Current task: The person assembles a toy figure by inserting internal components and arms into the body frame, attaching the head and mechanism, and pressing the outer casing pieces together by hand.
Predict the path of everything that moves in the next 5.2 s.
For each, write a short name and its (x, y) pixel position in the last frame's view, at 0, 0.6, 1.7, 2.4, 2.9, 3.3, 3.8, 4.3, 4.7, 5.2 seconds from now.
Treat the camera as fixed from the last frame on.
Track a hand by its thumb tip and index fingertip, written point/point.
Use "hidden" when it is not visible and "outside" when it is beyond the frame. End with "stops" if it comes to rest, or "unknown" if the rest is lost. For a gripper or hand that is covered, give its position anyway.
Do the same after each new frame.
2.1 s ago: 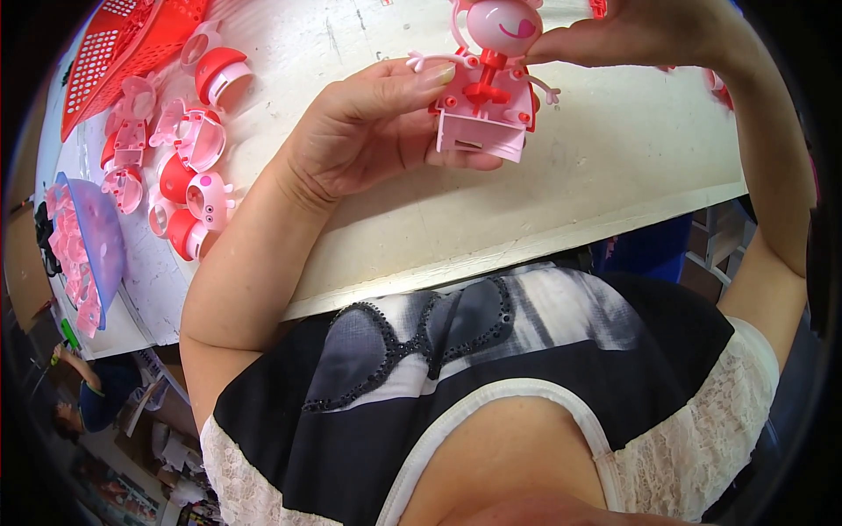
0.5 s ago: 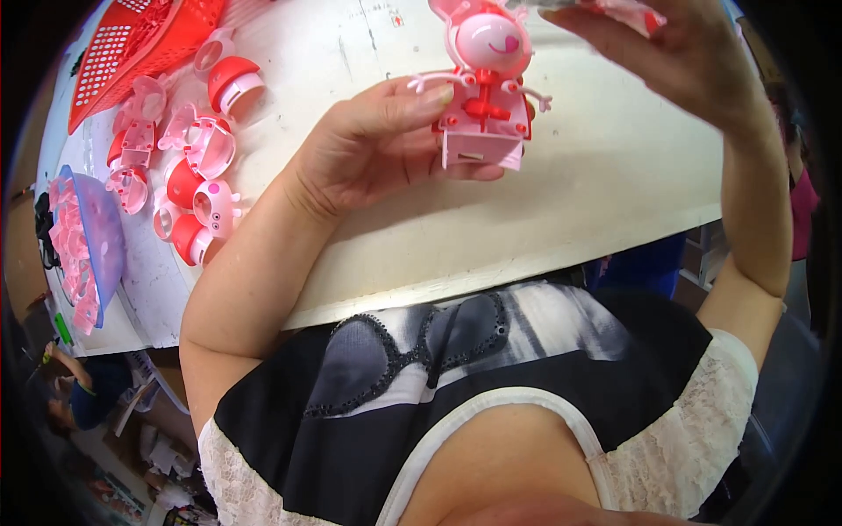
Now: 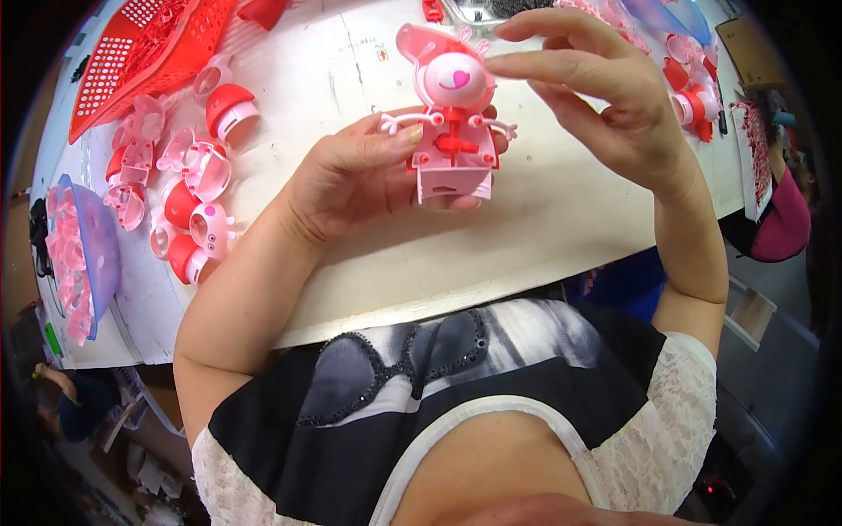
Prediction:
pig toy front half with arms and mechanism: (454, 121) (440, 115) (439, 121) (436, 135) (434, 122) (432, 98) (430, 79) (437, 80) stops
small metal spring: hidden hidden hidden hidden hidden hidden (485, 74) (467, 81) (466, 84) (467, 91)
left hand: (420, 126)/(474, 109) (401, 117)/(471, 107) (392, 135)/(462, 116) (391, 147)/(461, 132) (387, 133)/(459, 124) (392, 109)/(457, 101) (390, 85)/(445, 75) (390, 83)/(447, 74) (408, 87)/(457, 79) (405, 93)/(457, 84)
right hand: (546, 88)/(494, 66) (661, 27)/outside outside (510, 12)/(508, 12) (505, 14)/(501, 12) (502, 10)/(490, 7) (512, 67)/(498, 49) (494, 85)/(480, 70) (491, 90)/(477, 76) (501, 87)/(487, 63)

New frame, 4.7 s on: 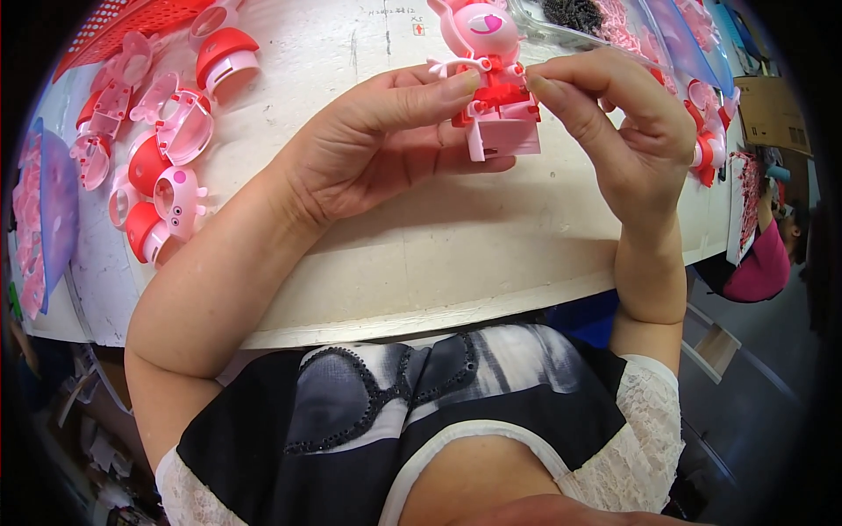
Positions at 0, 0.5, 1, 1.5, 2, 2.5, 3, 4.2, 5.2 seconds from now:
pig toy front half with arms and mechanism: (492, 72) (493, 73) (492, 83) (479, 77) (475, 77) (473, 76) (461, 74) (438, 72) (393, 66)
small metal spring: (522, 82) (523, 89) (517, 103) (498, 96) (491, 97) (490, 99) (488, 98) hidden (381, 66)
left hand: (467, 67)/(501, 74) (461, 71)/(505, 79) (474, 94)/(505, 88) (457, 83)/(496, 74) (449, 84)/(494, 73) (436, 85)/(498, 71) (414, 95)/(502, 58) (376, 85)/(471, 56) (321, 68)/(432, 38)
right hand: (548, 96)/(538, 77) (561, 96)/(554, 65) (549, 108)/(547, 76) (558, 90)/(548, 73) (557, 80)/(542, 66) (557, 81)/(533, 73) (554, 77)/(533, 81) (524, 77)/(496, 55) (597, 55)/(594, 33)

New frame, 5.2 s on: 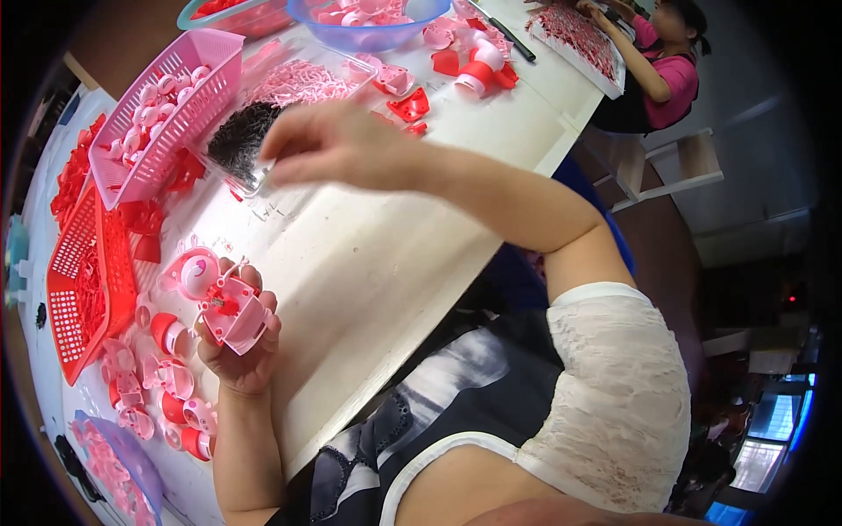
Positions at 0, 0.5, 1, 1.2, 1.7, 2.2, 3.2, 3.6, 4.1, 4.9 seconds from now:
pig toy front half with arms and mechanism: (221, 297) (224, 285) (226, 289) (220, 290) (216, 309) (223, 302) (257, 285) (262, 286) stops
pig toy back shell: (480, 68) (480, 68) (491, 47) (503, 65) (340, 233) (339, 240) (243, 284) (236, 305) (242, 299) (244, 304)
small metal spring: (217, 302) (225, 292) (235, 281) (228, 281) (227, 299) (228, 282) (280, 274) (278, 281) hidden hidden
left hand: (195, 331)/(227, 260) (200, 327)/(237, 240) (205, 327)/(236, 241) (204, 325)/(233, 241) (203, 351)/(221, 257) (219, 328)/(220, 252) (270, 302)/(264, 251) (283, 305)/(272, 267) (286, 305)/(272, 270) unknown
right hand: (279, 181)/(274, 160) (462, 67)/(487, 41) (485, 56)/(520, 41) (507, 68)/(538, 47) (376, 226)/(360, 187) (388, 226)/(359, 187) (327, 240)/(303, 227) (325, 259)/(300, 230) (327, 267)/(303, 231) (324, 275)/(301, 234)

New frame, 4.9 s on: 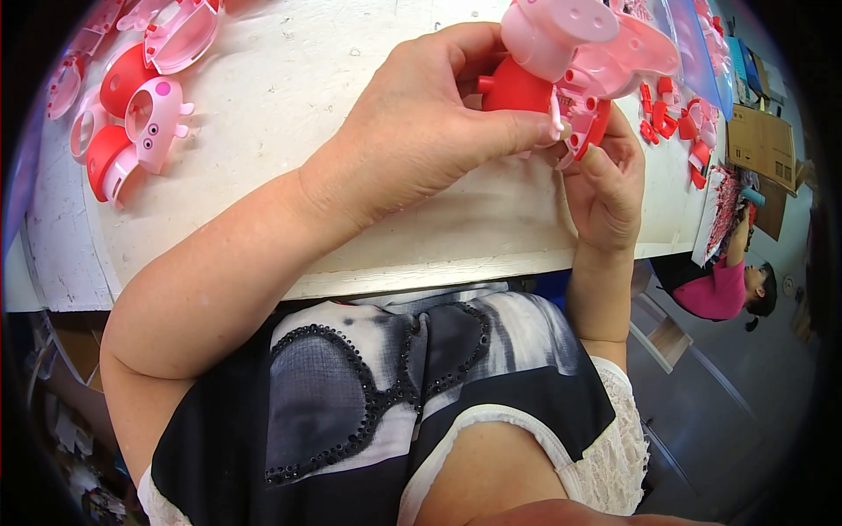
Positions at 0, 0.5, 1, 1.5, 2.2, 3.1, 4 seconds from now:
pig toy front half with arms and mechanism: (527, 70) (523, 68) (522, 66) (523, 64) (509, 22) (492, 42) (491, 32)
pig toy back shell: (605, 89) (581, 75) (575, 69) (570, 64) (527, 12) (486, 49) (484, 39)
right hand: (585, 151)/(567, 81) (577, 135)/(567, 78) (583, 112)/(554, 79) (578, 106)/(550, 78) (528, 74)/(573, 29) (516, 141)/(516, 51) (513, 128)/(511, 46)

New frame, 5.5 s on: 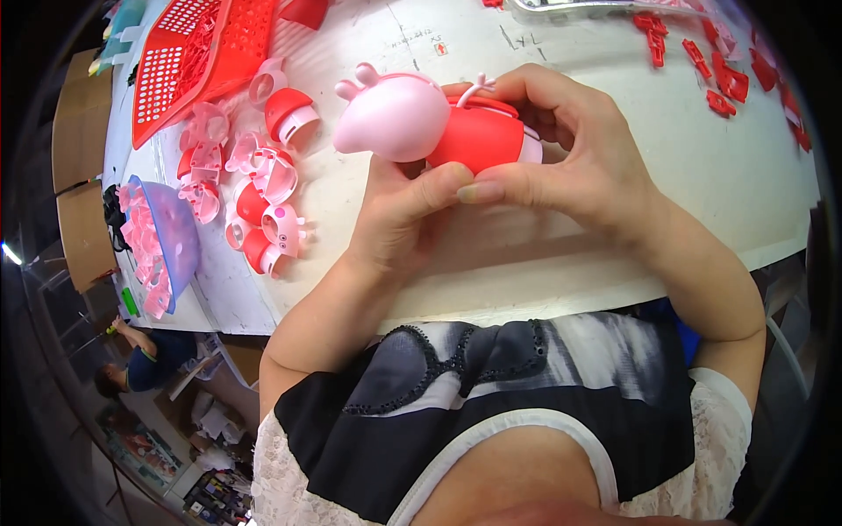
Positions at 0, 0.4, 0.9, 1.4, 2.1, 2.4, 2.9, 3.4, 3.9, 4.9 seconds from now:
pig toy front half with arms and mechanism: (441, 121) (442, 123) (450, 126) (451, 127) (431, 101) (450, 82) (450, 86) (455, 92) (448, 80) (431, 72)
pig toy back shell: (439, 131) (442, 133) (448, 136) (450, 137) (447, 84) (475, 56) (478, 52) (478, 61) (474, 53) (461, 48)
left hand: (468, 174)/(461, 97) (479, 168)/(460, 91) (488, 183)/(472, 99) (476, 178)/(457, 93) (486, 145)/(478, 80) (484, 142)/(476, 70) (482, 130)/(462, 74) (481, 135)/(464, 84) (466, 116)/(468, 73) (452, 99)/(464, 66)
right hand: (484, 204)/(476, 112) (508, 138)/(496, 73) (512, 145)/(504, 100) (494, 206)/(483, 121) (509, 115)/(512, 61) (538, 69)/(523, 41) (507, 156)/(504, 44) (513, 139)/(506, 41) (520, 101)/(509, 40) (498, 142)/(501, 44)

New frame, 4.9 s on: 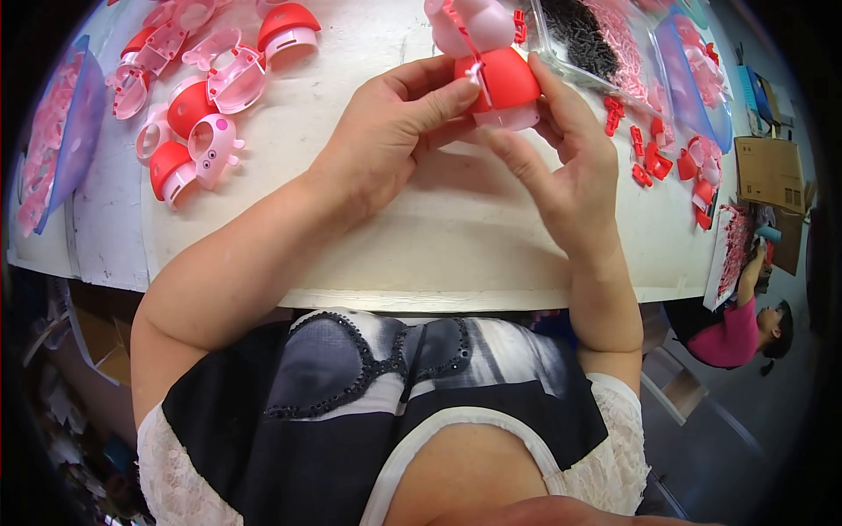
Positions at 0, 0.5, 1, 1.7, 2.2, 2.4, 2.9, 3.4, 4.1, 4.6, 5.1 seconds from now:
pig toy front half with arms and mechanism: (463, 59) (515, 61) (487, 99) (468, 97) (505, 96) (487, 102) (464, 124) (450, 129) (460, 111) (492, 76) (485, 107)
pig toy back shell: (501, 55) (545, 64) (506, 89) (486, 86) (483, 92) (482, 95) (479, 101) (468, 113) hidden hidden hidden
left hand: (475, 87)/(479, 70) (472, 86)/(465, 64) (495, 130)/(490, 88) (492, 132)/(478, 85) (491, 135)/(493, 84) (491, 128)/(487, 82) (493, 169)/(482, 86) (481, 160)/(472, 99) (477, 141)/(462, 82) (490, 152)/(464, 57) (480, 147)/(472, 85)
right hand: (492, 137)/(531, 69) (520, 112)/(517, 73) (508, 159)/(496, 106) (488, 164)/(470, 96) (513, 145)/(500, 97) (481, 172)/(492, 101) (472, 193)/(497, 91) (462, 195)/(477, 105) (467, 179)/(466, 96) (544, 102)/(473, 85) (498, 158)/(483, 82)

